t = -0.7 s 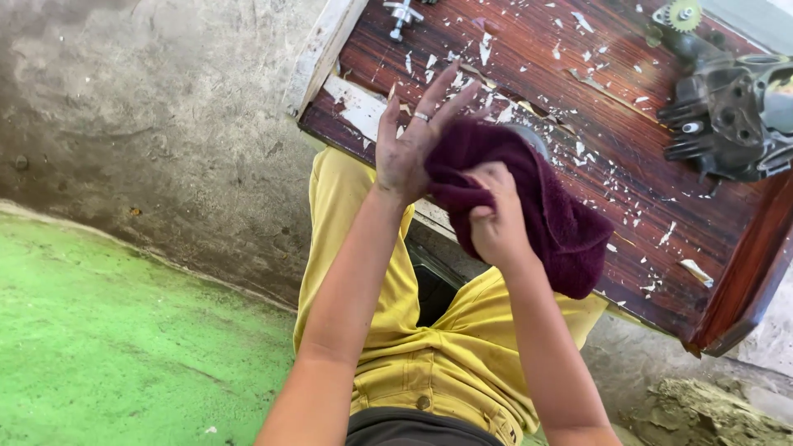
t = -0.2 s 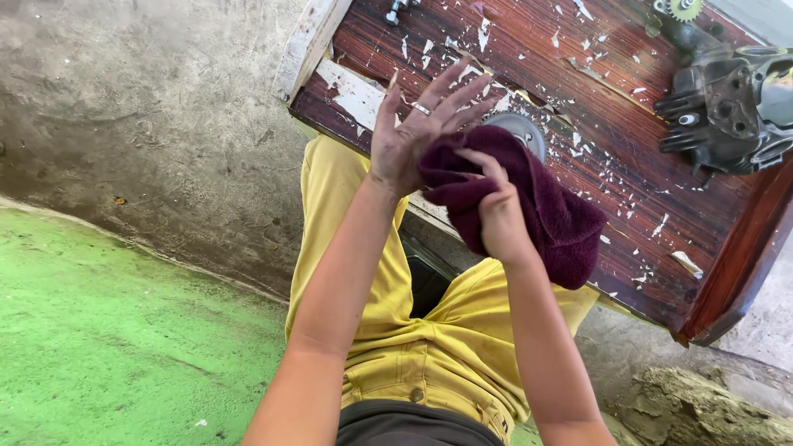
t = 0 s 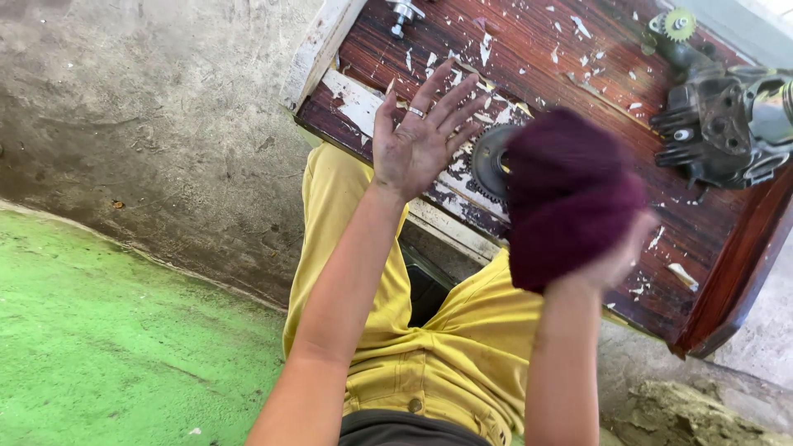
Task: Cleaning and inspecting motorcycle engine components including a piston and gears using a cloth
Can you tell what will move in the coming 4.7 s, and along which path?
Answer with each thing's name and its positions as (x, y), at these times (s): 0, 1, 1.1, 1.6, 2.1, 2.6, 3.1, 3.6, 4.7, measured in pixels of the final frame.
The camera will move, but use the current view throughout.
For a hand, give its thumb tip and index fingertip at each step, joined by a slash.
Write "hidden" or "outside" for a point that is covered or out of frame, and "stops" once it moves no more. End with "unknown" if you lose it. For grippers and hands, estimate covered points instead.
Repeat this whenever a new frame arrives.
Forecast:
dark purple cloth: (570, 198) (561, 181) (564, 183) (567, 181) (576, 182) (585, 188) (582, 190) (575, 178) (559, 185)
left hand: (395, 93)/(448, 67) (412, 78)/(471, 73) (415, 80)/(473, 77) (420, 76)/(478, 73) (433, 53)/(485, 52) (435, 68)/(481, 58) (445, 74)/(474, 65) (446, 80)/(470, 67) (458, 96)/(476, 79)
right hand: (642, 218)/(604, 180) (520, 194)/(531, 164) (522, 185)/(539, 151) (531, 163)/(539, 127) (521, 186)/(540, 152) (512, 199)/(545, 162) (510, 189)/(552, 155) (508, 167)/(553, 134) (531, 142)/(543, 111)

